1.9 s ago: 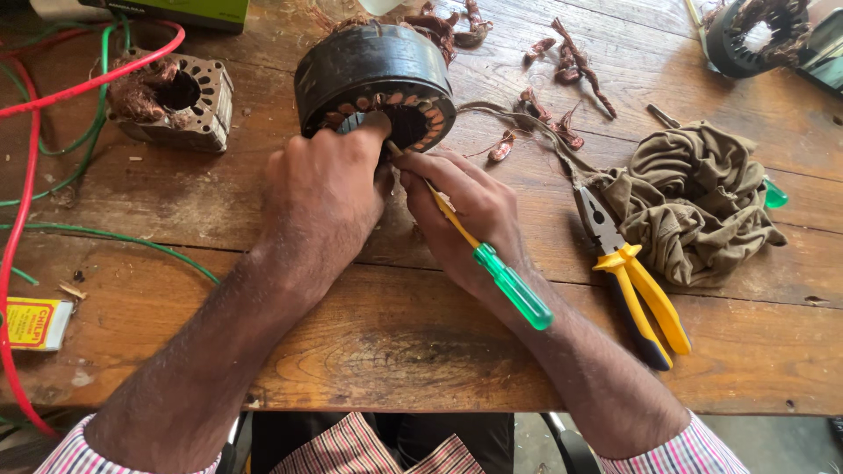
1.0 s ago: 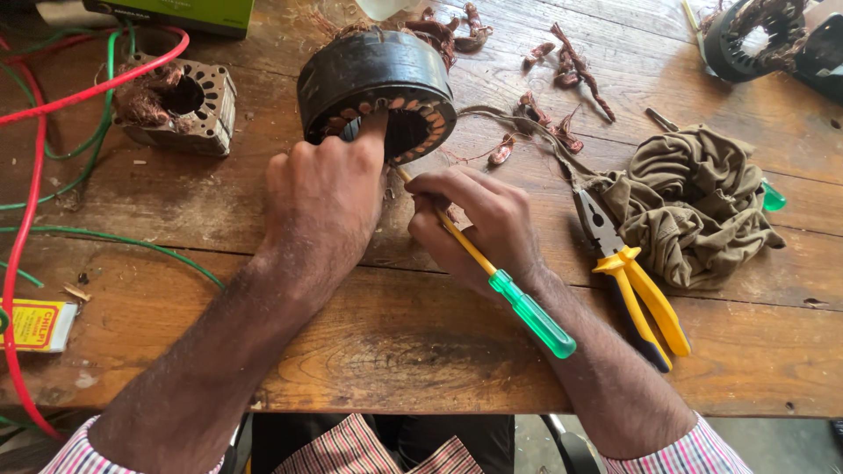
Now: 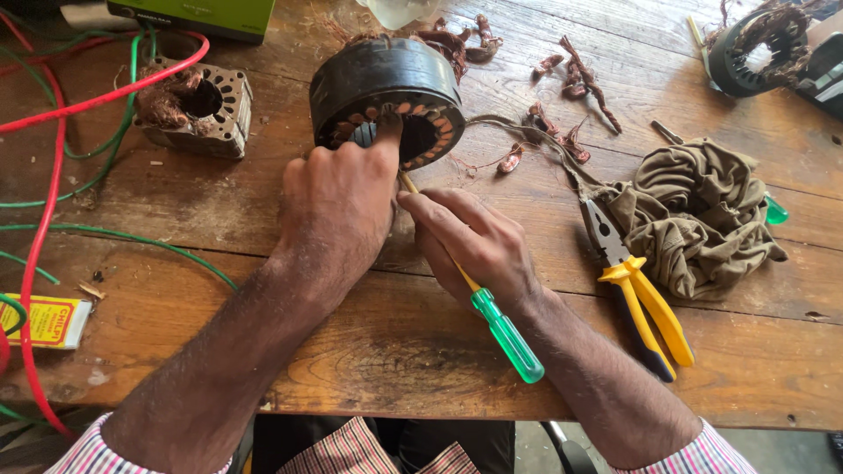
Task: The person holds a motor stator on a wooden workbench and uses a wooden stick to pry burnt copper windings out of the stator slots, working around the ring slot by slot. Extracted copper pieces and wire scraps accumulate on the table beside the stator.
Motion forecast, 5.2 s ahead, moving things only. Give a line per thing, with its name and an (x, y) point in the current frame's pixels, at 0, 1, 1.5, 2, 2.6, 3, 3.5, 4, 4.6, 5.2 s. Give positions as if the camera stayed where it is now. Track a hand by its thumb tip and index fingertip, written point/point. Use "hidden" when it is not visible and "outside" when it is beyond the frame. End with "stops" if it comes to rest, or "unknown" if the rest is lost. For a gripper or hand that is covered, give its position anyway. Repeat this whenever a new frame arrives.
screwdriver with green handle and yellow shaft: (472, 283) (479, 267) (477, 266) (470, 264) (479, 270) (492, 269) (477, 285) (476, 280) (495, 269) (497, 265)
left hand: (384, 174)/(378, 145) (387, 171)/(370, 164) (381, 159)/(348, 162) (397, 167)/(355, 173) (424, 146)/(411, 138) (393, 200)/(368, 169) (401, 190)/(383, 163) (401, 185)/(384, 161) (407, 183)/(384, 168) (396, 171)/(387, 163)
right hand: (426, 222)/(406, 191) (428, 211)/(422, 184) (427, 213)/(420, 184) (421, 216)/(417, 181) (428, 211)/(424, 184) (437, 211)/(429, 189) (429, 221)/(417, 196) (433, 224)/(409, 193) (432, 202)/(427, 181) (428, 197)/(423, 176)

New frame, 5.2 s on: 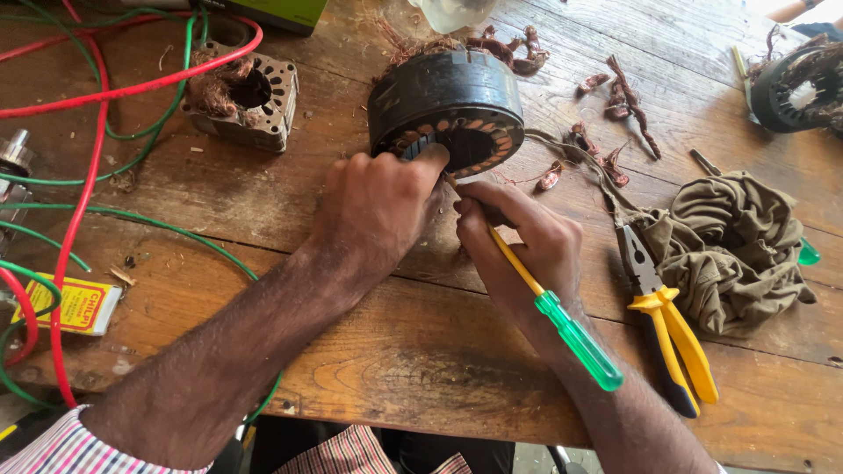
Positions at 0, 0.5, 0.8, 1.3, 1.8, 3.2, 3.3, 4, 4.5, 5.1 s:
screwdriver with green handle and yellow shaft: (533, 286) (522, 270) (528, 280) (525, 277) (530, 260) (533, 287) (531, 283) (520, 288) (534, 292) (530, 297)
left hand: (433, 178)/(424, 168) (429, 178)/(431, 152) (433, 178)/(432, 144) (439, 190)/(428, 173) (446, 192)/(447, 121) (441, 193)/(420, 172) (441, 198)/(424, 166) (439, 194)/(425, 164) (442, 188)/(429, 163) (444, 176)/(433, 166)
right hand: (468, 209)/(465, 187) (465, 196)/(462, 175) (475, 205)/(471, 183) (467, 207)/(462, 185) (478, 184)/(476, 162) (475, 225)/(462, 203) (476, 221)/(465, 199) (464, 230)/(453, 205) (486, 214)/(475, 187) (481, 217)/(474, 188)

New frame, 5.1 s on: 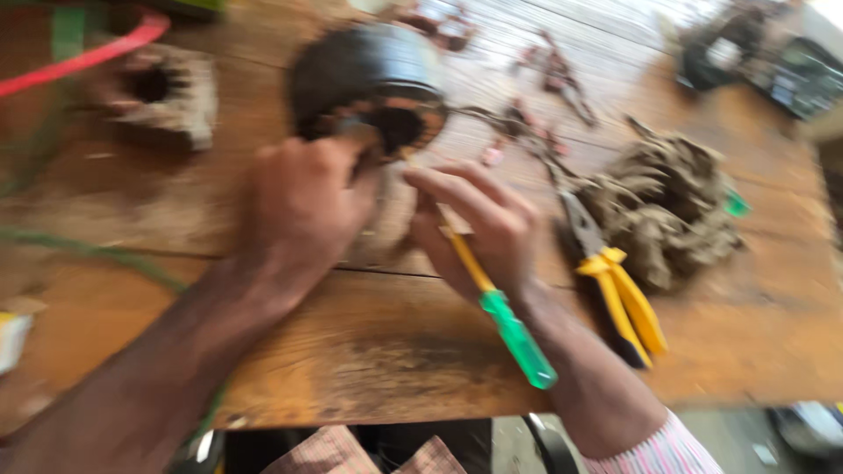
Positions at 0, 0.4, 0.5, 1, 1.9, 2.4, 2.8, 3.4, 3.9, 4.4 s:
large black motor stator with copper windings: (367, 90) (354, 90) (354, 90) (355, 89) (322, 152) (328, 149) (328, 142) (324, 141) (325, 141) (333, 118)
screwdriver with green handle and yellow shaft: (477, 274) (473, 267) (482, 267) (538, 294) (795, 98) (802, 106) (795, 111) (792, 99) (814, 110) (753, 69)
left hand: (381, 160)/(371, 152) (362, 148)/(351, 117) (369, 163)/(338, 152) (372, 160)/(367, 147) (357, 185)/(352, 143) (363, 185)/(359, 144) (368, 176)/(361, 136) (373, 184)/(363, 146) (371, 181)/(358, 145) (365, 173)/(353, 148)
right hand: (422, 199)/(408, 169) (423, 200)/(413, 173) (433, 199)/(422, 177) (518, 184)/(510, 157) (799, 72)/(826, 43) (795, 94)/(824, 64) (814, 93)/(831, 68) (833, 62)/(823, 47) outside (809, 16)/outside

